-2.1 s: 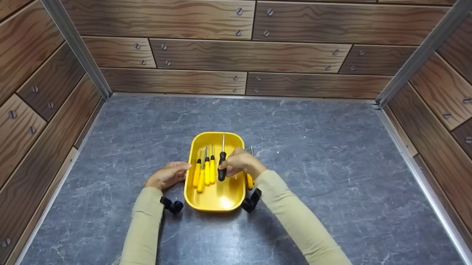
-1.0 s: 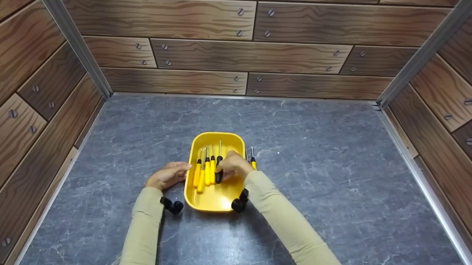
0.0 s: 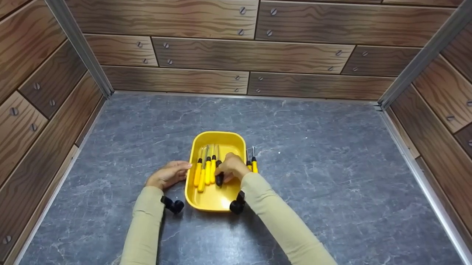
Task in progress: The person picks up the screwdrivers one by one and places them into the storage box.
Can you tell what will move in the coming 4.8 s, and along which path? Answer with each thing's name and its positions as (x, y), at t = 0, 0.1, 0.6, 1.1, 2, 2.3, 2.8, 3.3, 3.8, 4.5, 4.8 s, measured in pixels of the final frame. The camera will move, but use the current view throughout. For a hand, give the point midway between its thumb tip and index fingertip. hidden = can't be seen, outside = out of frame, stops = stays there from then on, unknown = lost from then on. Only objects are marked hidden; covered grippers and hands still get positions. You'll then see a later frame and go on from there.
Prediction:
right hand: (226, 174) (226, 174) (228, 173) (229, 172) (232, 171) (234, 170) (239, 169) (246, 167) (251, 166) (257, 168) (260, 169)

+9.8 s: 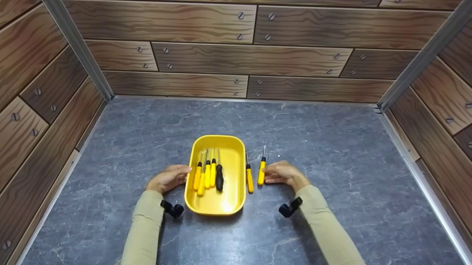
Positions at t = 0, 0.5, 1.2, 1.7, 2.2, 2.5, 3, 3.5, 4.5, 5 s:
yellow-handled screwdriver: (263, 166) (262, 166) (259, 163) (258, 161) (256, 160) (255, 159) (251, 158) (248, 158) (242, 159) (238, 160)
right hand: (268, 174) (268, 174) (265, 170) (264, 169) (262, 168) (260, 167) (256, 167) (254, 167) (248, 167) (245, 168)

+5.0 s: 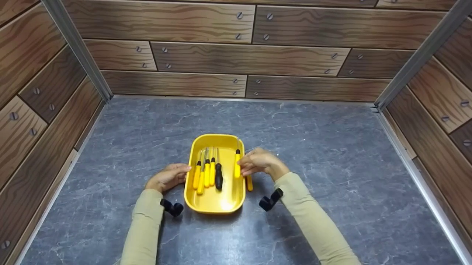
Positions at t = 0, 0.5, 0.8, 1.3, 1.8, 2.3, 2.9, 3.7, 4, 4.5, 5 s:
yellow-handled screwdriver: (237, 159) (234, 160) (230, 159) (229, 160) (227, 161) (225, 163) (224, 165) stops
right hand: (244, 167) (241, 169) (239, 168) (237, 168) (236, 168) (235, 168) (234, 169) stops

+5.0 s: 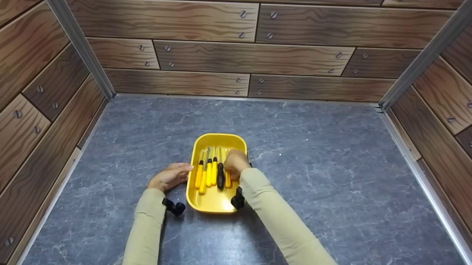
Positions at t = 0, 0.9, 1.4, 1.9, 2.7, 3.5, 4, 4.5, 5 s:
yellow-handled screwdriver: (227, 168) (229, 169) (237, 169) stops
right hand: (238, 172) (238, 171) (240, 168) (242, 166) (243, 168) (249, 166) (252, 167) (254, 169) (260, 169)

